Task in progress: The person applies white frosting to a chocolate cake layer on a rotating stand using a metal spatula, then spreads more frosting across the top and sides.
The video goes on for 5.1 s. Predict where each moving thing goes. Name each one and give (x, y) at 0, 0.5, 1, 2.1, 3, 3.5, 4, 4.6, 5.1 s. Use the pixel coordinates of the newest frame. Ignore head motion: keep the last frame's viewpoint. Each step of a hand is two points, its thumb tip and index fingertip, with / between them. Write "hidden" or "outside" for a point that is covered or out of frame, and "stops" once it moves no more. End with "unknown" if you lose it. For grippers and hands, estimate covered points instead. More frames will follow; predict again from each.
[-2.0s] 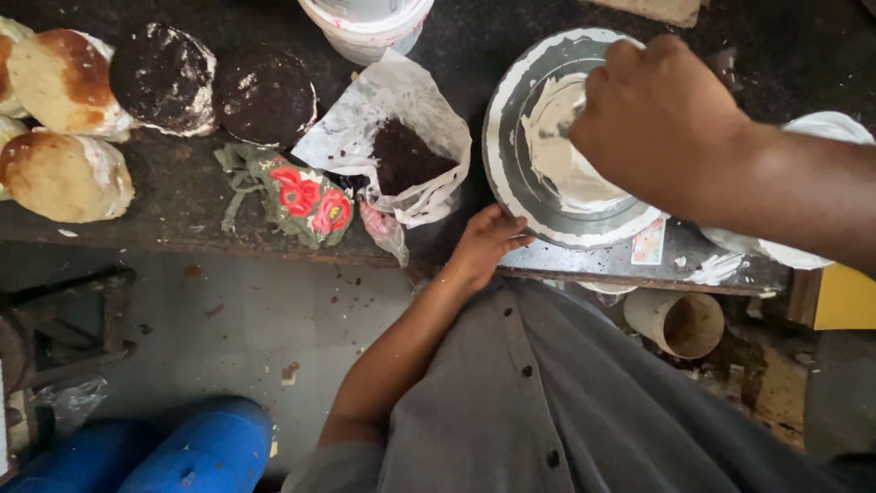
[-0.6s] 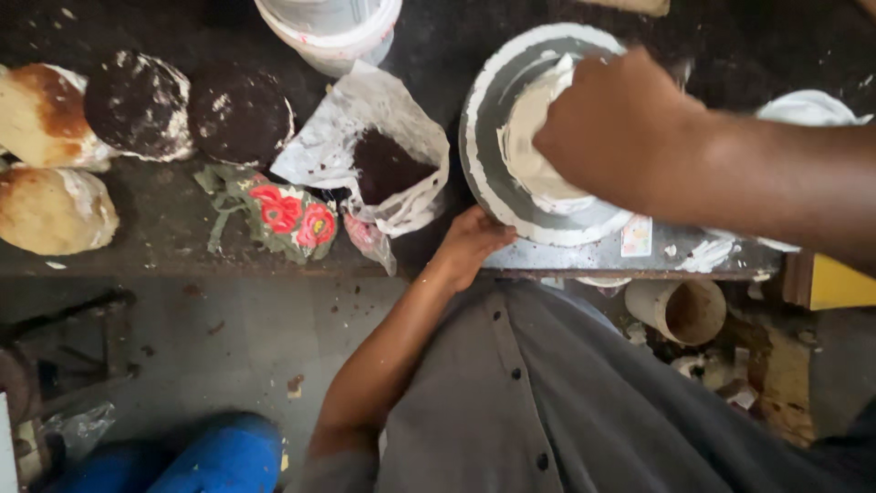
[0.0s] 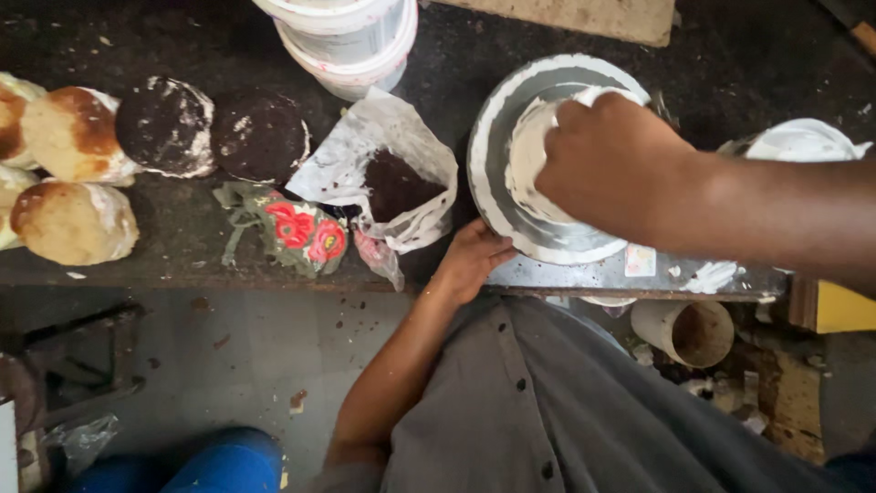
white frosted cake: (537, 157) (533, 151) (543, 164) (535, 143) (571, 179) (567, 175) (542, 170) (552, 179) (531, 162)
left hand: (508, 240)/(510, 226) (511, 245)/(514, 226) (518, 267)/(523, 239) (446, 197)/(478, 185) (486, 221)/(502, 218) (505, 234)/(517, 229) (500, 226)/(509, 219) (506, 252)/(515, 228) (448, 212)/(488, 197)
right hand: (606, 188)/(604, 184) (614, 183)/(612, 174) (618, 186)/(612, 175) (610, 186)/(602, 182) (605, 141)/(601, 134) (604, 144)/(602, 130) (602, 183)/(599, 173) (614, 169)/(608, 157) (614, 186)/(599, 178)

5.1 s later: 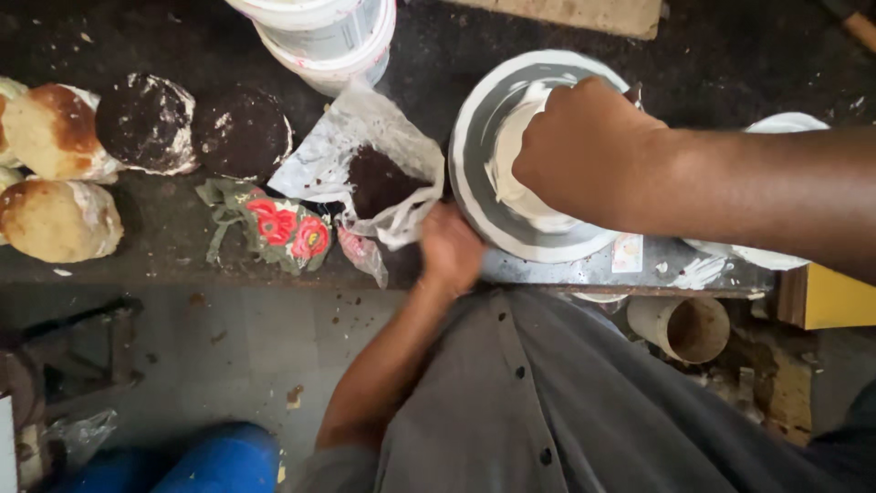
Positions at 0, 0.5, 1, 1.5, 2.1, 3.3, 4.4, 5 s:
white frosted cake: (520, 156) (521, 155) (511, 151) (516, 155) (556, 160) (544, 152) (534, 163) (524, 165)
long metal icing spatula: hidden hidden hidden hidden (511, 100) hidden (522, 141) (522, 165)
left hand: (437, 207)/(477, 192) (432, 206)/(466, 193) (437, 210)/(471, 200) (439, 198)/(475, 188) (465, 211)/(483, 210) (498, 232)/(504, 230) (489, 240)/(494, 224) (467, 216)/(472, 209)
right hand: (595, 177)/(580, 170) (592, 177)/(588, 174) (597, 187)/(583, 179) (602, 178)/(591, 171) (598, 101)/(601, 91) (574, 143)/(568, 129) (590, 160)/(571, 146) (584, 171)/(582, 154)

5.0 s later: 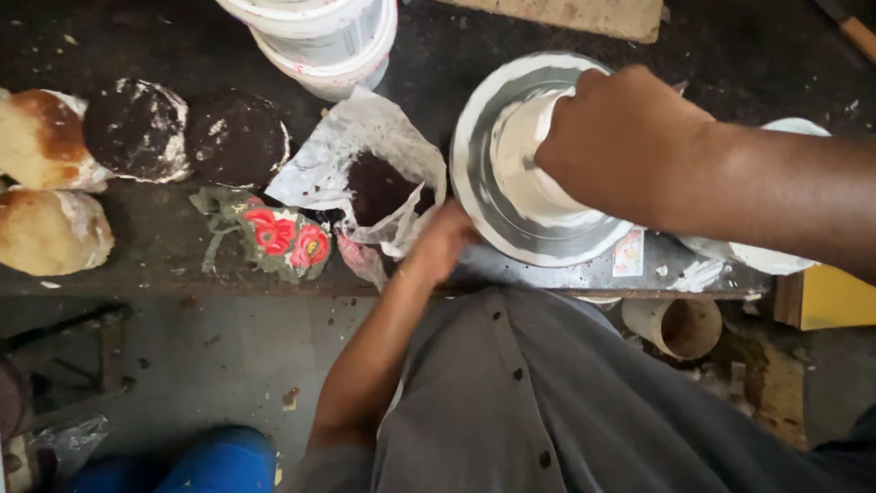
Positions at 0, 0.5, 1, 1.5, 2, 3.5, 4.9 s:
round metal cake turntable: (546, 159) (546, 150) (547, 153) (558, 148) (556, 140) (543, 177) (558, 178)
white frosted cake: (528, 159) (527, 147) (529, 154) (572, 139) (565, 128) (547, 159) (570, 164)
long metal icing spatula: (531, 162) (590, 168) (643, 174) (691, 179) (756, 290) (646, 232) (719, 244)
left hand: (469, 212)/(474, 204) (453, 199)/(480, 185) (450, 199)/(472, 188) (466, 191)/(468, 177) (474, 208)/(470, 193) (474, 253)/(475, 241) (527, 273)/(534, 267)
right hand: (597, 168)/(594, 151) (616, 176)/(593, 174) (613, 166)/(593, 159) (790, 225)/(768, 200) (740, 335)/(725, 350) (651, 272)/(657, 231) (817, 289)/(769, 252)

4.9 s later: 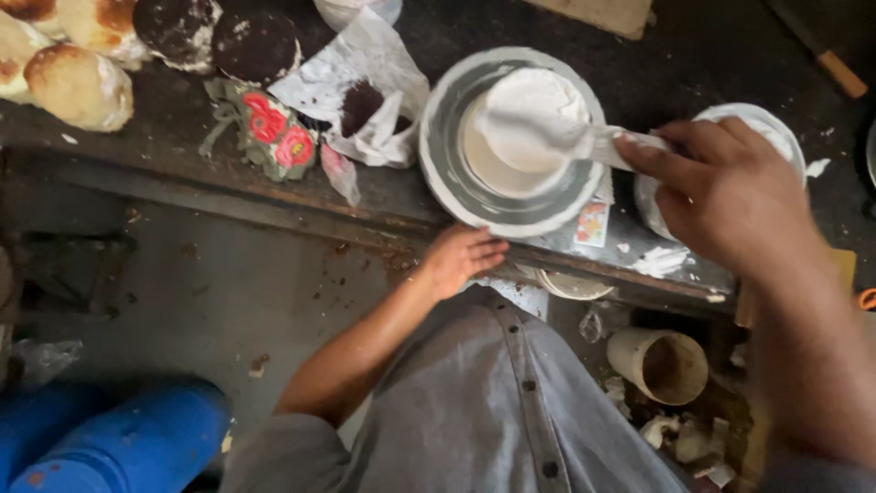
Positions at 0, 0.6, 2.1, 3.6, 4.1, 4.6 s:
round metal cake turntable: (512, 141) (538, 152) (531, 166) (510, 164) (485, 157) (464, 151)
white frosted cake: (523, 129) (538, 134) (513, 154) (525, 156) (494, 149) (470, 142)
long metal icing spatula: (595, 142) (477, 130) (468, 134) (714, 300) (654, 227) (625, 240)
left hand: (478, 226)/(487, 226) (418, 165)/(454, 172) (412, 167)/(451, 163) (448, 137)/(467, 137) (421, 158)/(417, 153) (585, 285)/(588, 266)
right hand: (674, 184)/(630, 145) (547, 138)/(542, 137) (537, 137)/(532, 138) (702, 327)/(683, 325) (641, 265)/(657, 238) (631, 269)/(629, 239)

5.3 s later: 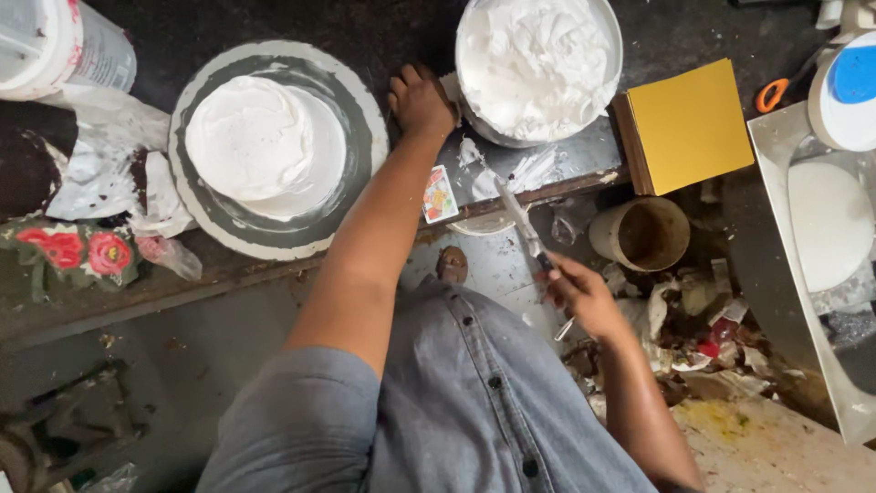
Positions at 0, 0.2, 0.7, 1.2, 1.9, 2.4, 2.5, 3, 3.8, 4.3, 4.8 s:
round metal cake turntable: (278, 149) (278, 149) (278, 149) (278, 149) (295, 145) (288, 145) (286, 145) (289, 148) (296, 143) stops
white frosted cake: (263, 144) (263, 144) (263, 144) (263, 144) (279, 132) (270, 132) (265, 132) (270, 136) (278, 133) stops
long metal icing spatula: (517, 219) (573, 236) (562, 170) (512, 197) stops
white triangular icing scraper: (450, 90) (448, 86) (420, 211) (226, 397) (283, 150) (244, 197) (248, 196) (254, 209) (259, 204) (264, 197) (272, 197)
left hand: (452, 107)/(415, 60) (453, 104)/(420, 76) (404, 222)/(395, 215) (148, 373)/(74, 276) (123, 143)/(134, 135) (158, 240)/(171, 235) (121, 216)/(144, 211) (196, 254)/(219, 248) (261, 269)/(275, 270) (281, 279)/(290, 278) (141, 251)/(166, 234)
right hand: (550, 274)/(540, 252) (583, 270)/(572, 252) (574, 184)/(588, 172) (298, 366)/(287, 353) (316, 177)/(313, 163) (263, 233)/(261, 206) (266, 233)/(267, 206) (273, 244)/(273, 221) (277, 235)/(277, 216) (287, 231)/(286, 213) (297, 231)/(300, 218)

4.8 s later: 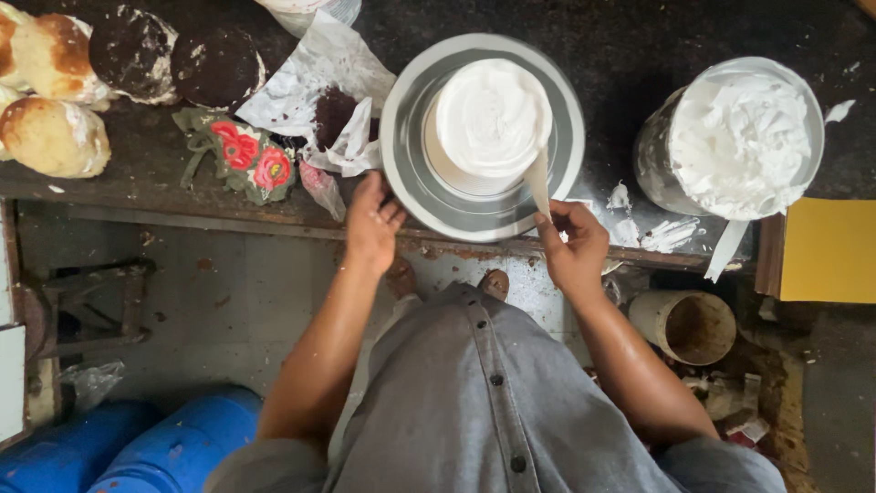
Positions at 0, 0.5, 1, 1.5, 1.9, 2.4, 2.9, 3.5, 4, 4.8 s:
white triangular icing scraper: (538, 181) (710, 188) (625, 195) (548, 174) (539, 183) (538, 190) (540, 187) (574, 221) (647, 231) (553, 172)
left hand: (370, 183)/(381, 175) (401, 175)/(413, 172) (398, 118)/(404, 115) (419, 198)/(419, 196) (454, 241)/(465, 240) (390, 187)/(389, 201) (437, 212)/(447, 211) (413, 210)/(415, 197) (398, 150)/(403, 146) (459, 234)/(455, 223)
right hand: (540, 216)/(543, 206) (701, 231)/(711, 204) (637, 236)/(642, 216) (561, 213)/(559, 195) (540, 220)/(540, 199) (537, 230)/(539, 210) (541, 230)/(542, 209) (611, 250)/(608, 236) (667, 261)/(667, 238) (567, 208)/(567, 188)

